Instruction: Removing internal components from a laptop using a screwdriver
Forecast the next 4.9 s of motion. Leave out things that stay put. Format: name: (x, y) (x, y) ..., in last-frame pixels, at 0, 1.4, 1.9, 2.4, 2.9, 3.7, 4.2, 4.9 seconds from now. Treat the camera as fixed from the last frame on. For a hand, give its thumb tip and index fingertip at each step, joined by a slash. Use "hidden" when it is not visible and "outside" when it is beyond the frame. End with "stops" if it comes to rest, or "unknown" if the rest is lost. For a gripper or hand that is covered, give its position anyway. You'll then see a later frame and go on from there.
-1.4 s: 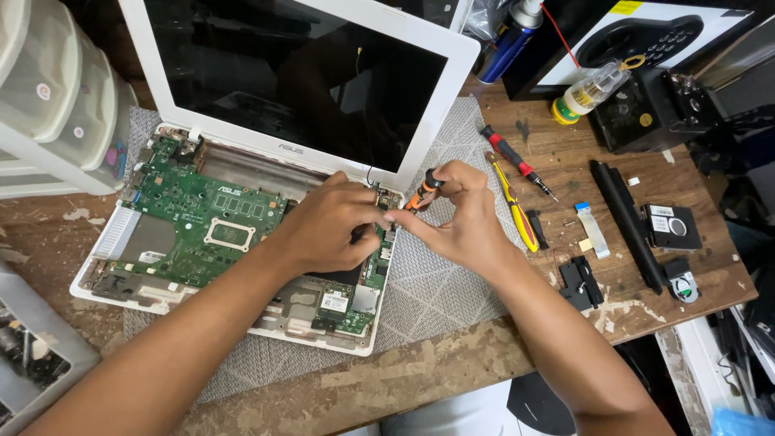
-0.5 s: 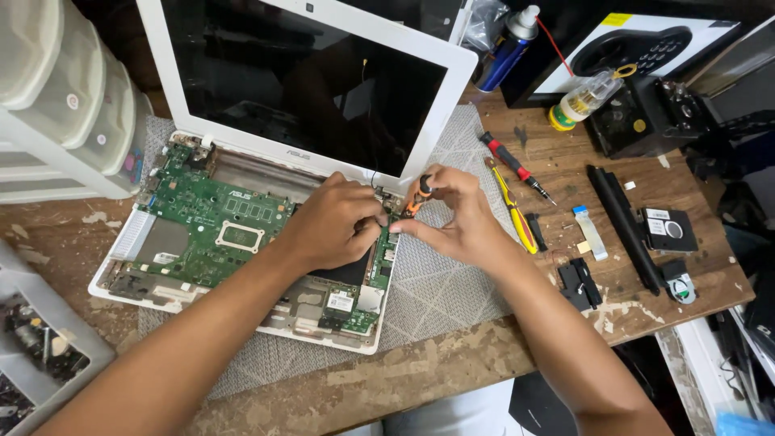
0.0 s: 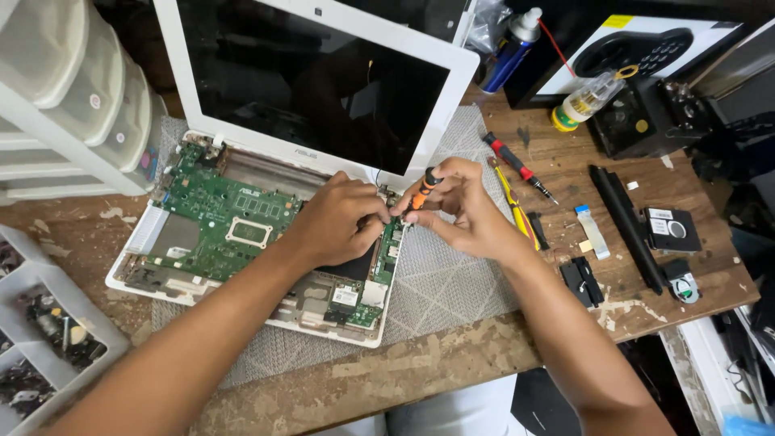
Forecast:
orange and black screwdriver: (420, 196) (418, 195) (429, 204) (416, 209) (416, 203) (470, 160) (418, 208) (414, 209)
left hand: (373, 213)/(379, 228) (443, 211)/(439, 182) (431, 209)/(444, 204) (439, 217)/(431, 203) (445, 223)/(437, 190) (418, 203)/(403, 215) (407, 220)/(384, 211) (417, 221)/(421, 201)
right hand: (409, 221)/(434, 177) (413, 210)/(402, 205) (413, 227)/(408, 221) (410, 238)/(407, 213) (410, 220)/(398, 201) (447, 171)/(456, 158) (403, 238)/(403, 216) (391, 240)/(392, 225)

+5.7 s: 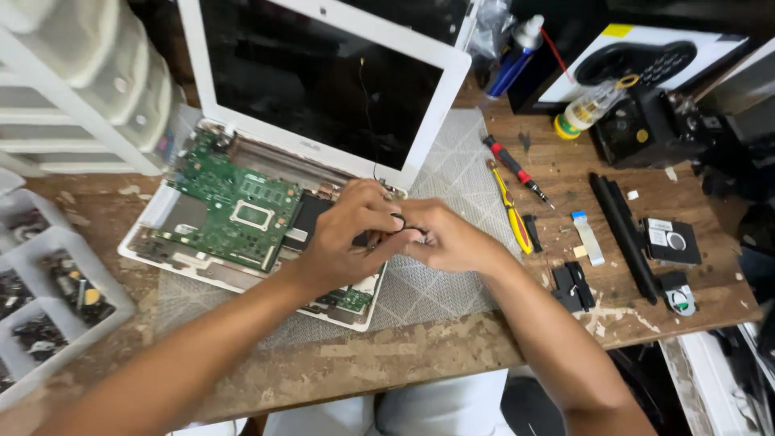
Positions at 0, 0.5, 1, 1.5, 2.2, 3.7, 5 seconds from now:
orange and black screwdriver: (395, 226) (390, 224) (381, 224) (383, 229) (420, 180) (430, 172) (457, 180)
small green port circuit board: (366, 283) (366, 283) (366, 283) (366, 283) (366, 283) (366, 283) (378, 255)
left hand: (414, 235)/(401, 229) (409, 232)/(393, 218) (405, 229)/(375, 214) (414, 244)/(385, 217) (372, 206)/(384, 203) (386, 219)/(394, 199) (379, 244)/(385, 226)
right hand: (399, 242)/(383, 239) (386, 236)/(385, 225) (377, 242)/(375, 225) (379, 241)/(379, 224) (408, 197)/(401, 178) (424, 174)/(427, 146) (397, 221)/(399, 211)

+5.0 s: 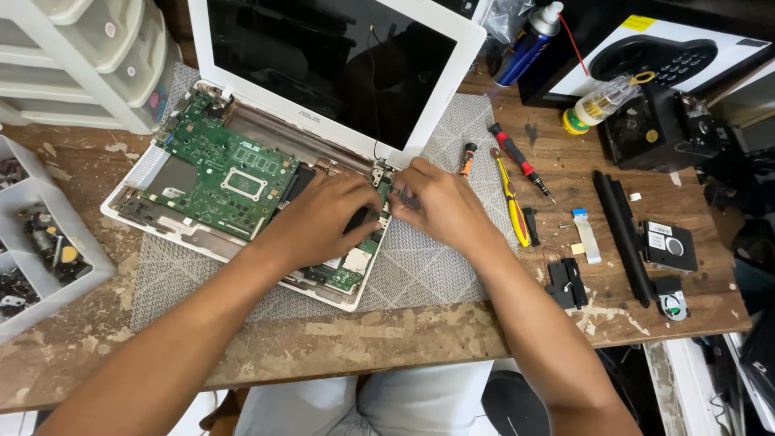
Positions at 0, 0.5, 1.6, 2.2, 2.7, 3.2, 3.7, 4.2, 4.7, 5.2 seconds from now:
small green port circuit board: (373, 233) (373, 226) (368, 195) (349, 179) (340, 166) (313, 147) (317, 162) (295, 156) (306, 158) (302, 158)
white ribbon cable with blue tip: (586, 236) (586, 236) (586, 236) (585, 238) (441, 249) (383, 200) (395, 203) (379, 203) (378, 189) (382, 190)
left hand: (374, 226)/(382, 209) (378, 216)/(379, 212) (353, 179)/(350, 180) (331, 164)/(337, 154) (325, 157)/(328, 150) (326, 150)/(334, 134) (335, 154)/(335, 164) (345, 158)/(328, 151) (357, 199)/(322, 139) (358, 196)/(315, 137)
right hand: (394, 205)/(397, 195) (396, 189)/(398, 183) (577, 216)/(589, 202) (577, 226)/(592, 214) (441, 228)/(440, 201) (385, 196)/(389, 181) (394, 212)/(384, 204) (383, 216)/(382, 201) (380, 201)/(377, 187) (393, 207)/(390, 190)

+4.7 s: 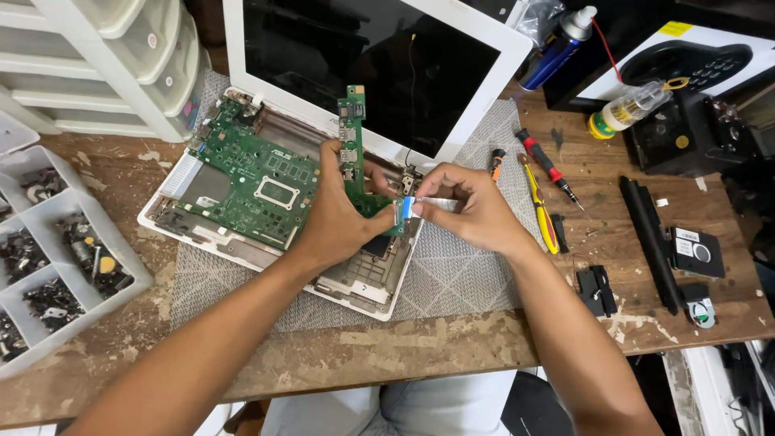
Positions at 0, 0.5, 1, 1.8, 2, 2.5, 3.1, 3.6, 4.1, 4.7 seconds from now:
left hand: (393, 210)/(359, 150) (394, 206)/(350, 146) (391, 209)/(356, 145) (385, 210)/(364, 145) (386, 210)/(365, 142) (397, 212)/(374, 137) (398, 209)/(374, 133) (391, 211)/(369, 132) (399, 216)/(378, 133) (392, 200)/(377, 132)
right hand: (416, 212)/(413, 197) (427, 216)/(425, 199) (421, 221)/(416, 205) (411, 222)/(409, 205) (412, 217)/(408, 203) (418, 216)/(416, 200) (420, 212)/(419, 198) (419, 214)/(417, 201) (412, 219)/(412, 205) (465, 148)/(451, 156)

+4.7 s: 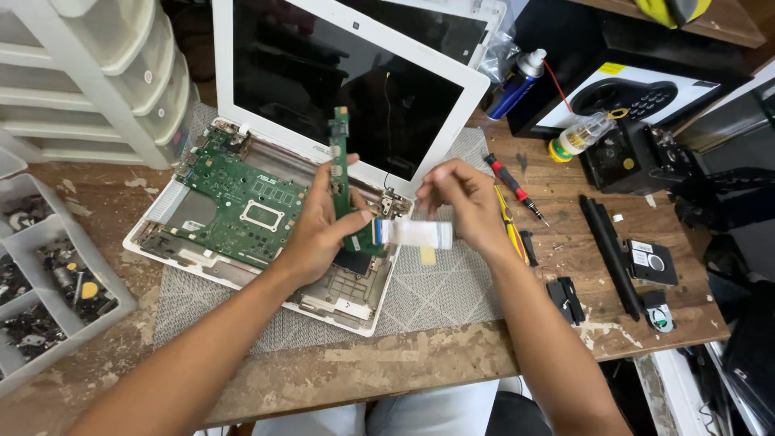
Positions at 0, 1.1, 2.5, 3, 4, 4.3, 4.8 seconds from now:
orange and black screwdriver: (466, 187) (466, 187) (466, 187) (466, 187) (466, 161) (450, 170) (438, 200)
small green port circuit board: (343, 191) (397, 252) (384, 257) (385, 257) (388, 256) (389, 258) (388, 251)
white ribbon cable with blue tip: (415, 234) (306, 282) hidden hidden hidden (277, 262) (277, 262)
left hand: (372, 219)/(357, 158) (373, 222)/(404, 234) (344, 293)/(350, 278) (349, 292)/(364, 274) (386, 281)/(391, 243) (395, 270)/(397, 223) (395, 255)/(395, 219)
right hand: (438, 172)/(425, 179) (416, 199)/(413, 186) (401, 234)/(400, 214) (398, 233)/(401, 217) (455, 168)/(496, 111) (446, 181)/(441, 160) (418, 209)/(418, 212)

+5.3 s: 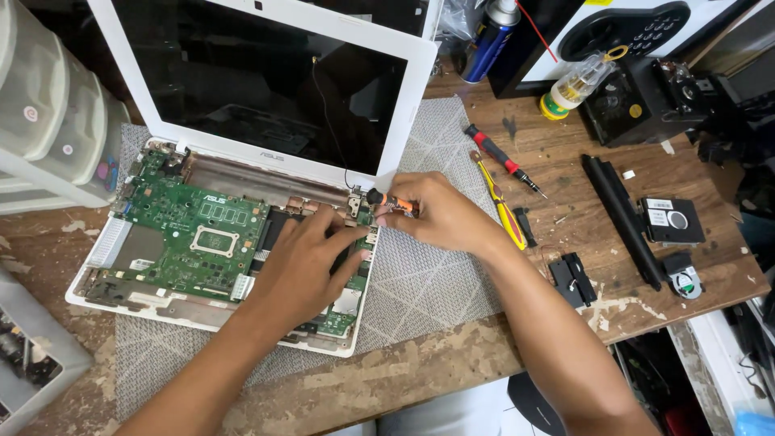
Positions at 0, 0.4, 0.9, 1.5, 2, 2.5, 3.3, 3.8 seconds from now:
orange and black screwdriver: (400, 203) (397, 206) (427, 165) (424, 170) (414, 182) (424, 188) (409, 185) (405, 198)
white laptop screen lid: (263, 78) (263, 78) (269, 83) (261, 93) (249, 102) stops
left hand: (363, 258)/(365, 238) (360, 250)/(363, 241) (360, 252)/(365, 222) (359, 253)/(366, 223) (360, 250)/(364, 220) (359, 254)/(363, 238) (350, 253)/(348, 207) (353, 255)/(340, 229)
right hand: (380, 220)/(384, 222) (377, 226)/(379, 225) (390, 170)/(401, 151) (395, 175)/(402, 160) (383, 186)/(392, 166) (407, 195)/(405, 199) (425, 172)/(400, 182) (385, 212)/(394, 197)

